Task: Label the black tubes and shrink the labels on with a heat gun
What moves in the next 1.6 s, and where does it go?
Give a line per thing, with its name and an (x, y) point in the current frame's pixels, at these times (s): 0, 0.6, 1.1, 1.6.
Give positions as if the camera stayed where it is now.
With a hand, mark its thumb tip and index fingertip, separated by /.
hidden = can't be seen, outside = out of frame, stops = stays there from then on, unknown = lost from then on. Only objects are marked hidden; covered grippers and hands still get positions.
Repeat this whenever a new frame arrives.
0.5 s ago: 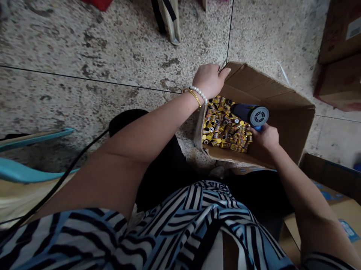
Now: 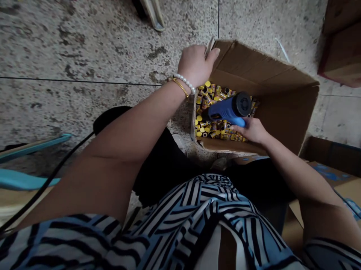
blue heat gun: (230, 109) (227, 99) (256, 125) (253, 129)
right hand: (232, 127)/(238, 126) (227, 120)/(233, 121) (259, 138)/(263, 135) (260, 141)/(265, 136)

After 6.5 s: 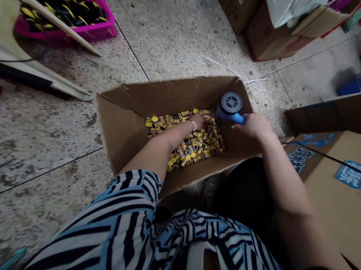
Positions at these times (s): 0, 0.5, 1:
blue heat gun: (230, 110) (235, 106) (226, 127)
pile of yellow-labeled tubes: (191, 140) (181, 135) (186, 144)
left hand: (206, 123)/(206, 121) (224, 149)/(224, 144) (196, 131)/(195, 130)
right hand: (233, 127)/(242, 123) (236, 123)/(247, 120) (237, 142)/(244, 135)

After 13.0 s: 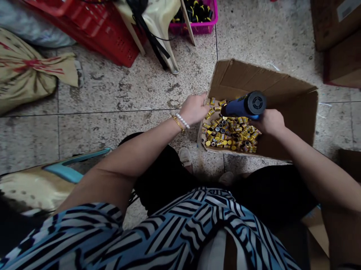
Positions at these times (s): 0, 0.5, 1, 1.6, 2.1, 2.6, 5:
blue heat gun: (247, 106) (236, 109) (231, 111) outside hidden hidden (263, 109)
open cardboard box: (258, 111) (256, 108) (252, 108) (290, 110) (336, 114) (318, 122) (241, 107)
left hand: (206, 107)/(209, 101) (203, 105)/(204, 101) (202, 116)/(200, 110) unknown
right hand: (247, 122)/(258, 116) (238, 123)/(249, 118) (234, 126)/(242, 119) outside unknown

